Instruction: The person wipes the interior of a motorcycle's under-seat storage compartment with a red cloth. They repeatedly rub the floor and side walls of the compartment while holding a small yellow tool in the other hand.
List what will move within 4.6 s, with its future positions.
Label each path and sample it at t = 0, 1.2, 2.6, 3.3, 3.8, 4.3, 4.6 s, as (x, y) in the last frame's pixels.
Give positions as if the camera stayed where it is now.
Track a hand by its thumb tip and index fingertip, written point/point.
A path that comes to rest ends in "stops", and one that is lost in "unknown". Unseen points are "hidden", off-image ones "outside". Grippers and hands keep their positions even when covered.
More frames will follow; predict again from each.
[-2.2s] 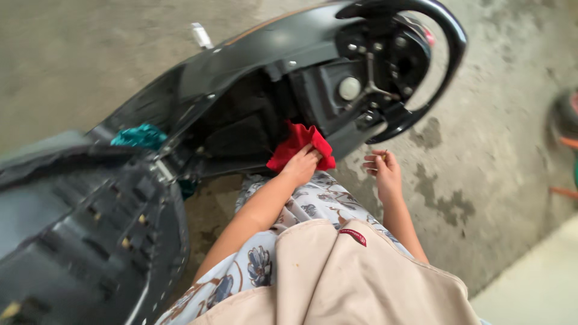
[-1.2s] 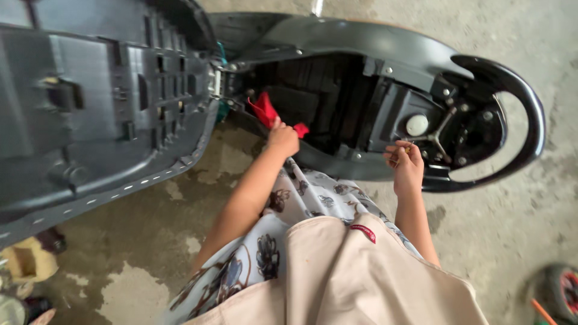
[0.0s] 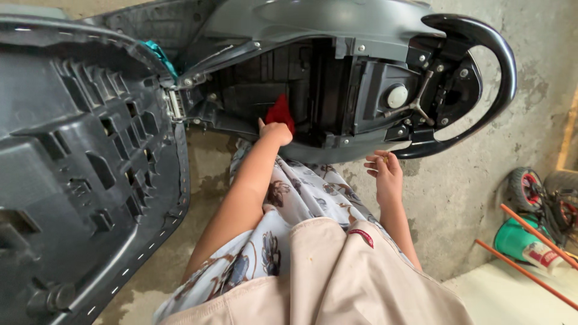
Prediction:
red cloth: (281, 114) (303, 117) (293, 113) (293, 123) (289, 127) (294, 128) (287, 126)
small yellow-handled tool: (384, 160) (387, 163) (375, 144) (318, 145) (310, 132) hidden hidden
left hand: (290, 130)/(286, 128) (318, 129)/(319, 130) (305, 142)/(316, 136) (310, 151)/(318, 144) (313, 159)/(318, 146) (302, 158)/(308, 145) (291, 155)/(290, 140)
right hand: (380, 158)/(376, 153) (382, 163)/(377, 158) (376, 150)/(373, 139) (321, 142)/(321, 142) (313, 128)/(312, 128) (321, 149)/(323, 147) (314, 139)/(314, 140)

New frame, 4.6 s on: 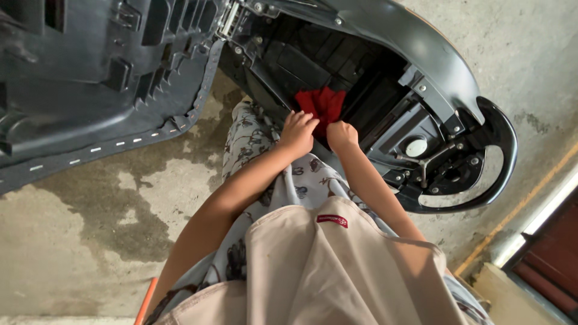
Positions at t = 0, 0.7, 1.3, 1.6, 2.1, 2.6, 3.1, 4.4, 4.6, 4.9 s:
red cloth: (322, 106) (325, 116) (328, 108) (322, 91) (326, 111) (342, 113) (384, 126) (404, 47) (335, 61) (287, 27)
small yellow-handled tool: hidden hidden (383, 123) (389, 143) (394, 150) (408, 152) (425, 170) (429, 165) (424, 147) (422, 129)
left hand: (309, 134)/(317, 119) (320, 131)/(331, 125) (318, 105)/(313, 104) (334, 111)/(334, 109) (347, 131)/(338, 134) (365, 145)/(351, 129) (385, 130)/(378, 133) (390, 74)/(390, 72) (322, 51)/(323, 51) (278, 10)/(283, 8)
right hand: (334, 134)/(332, 135) (341, 151)/(342, 151) (388, 123)/(389, 123) (395, 144)/(395, 142) (400, 152)/(401, 151) (414, 154)/(415, 152) (430, 177)/(429, 171) (433, 174)/(429, 168) (428, 157)/(424, 150) (428, 139)/(423, 133)

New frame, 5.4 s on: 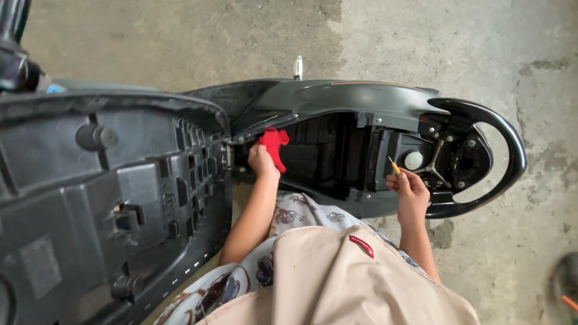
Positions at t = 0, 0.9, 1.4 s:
red cloth: (274, 145) (329, 115) (347, 117)
small yellow-handled tool: (395, 167) (429, 193) (429, 200)
left hand: (261, 143)/(262, 139) (329, 95)/(332, 91) (354, 131)/(355, 131)
right hand: (402, 174)/(398, 169) (436, 201)/(430, 197) (435, 208)/(430, 203)

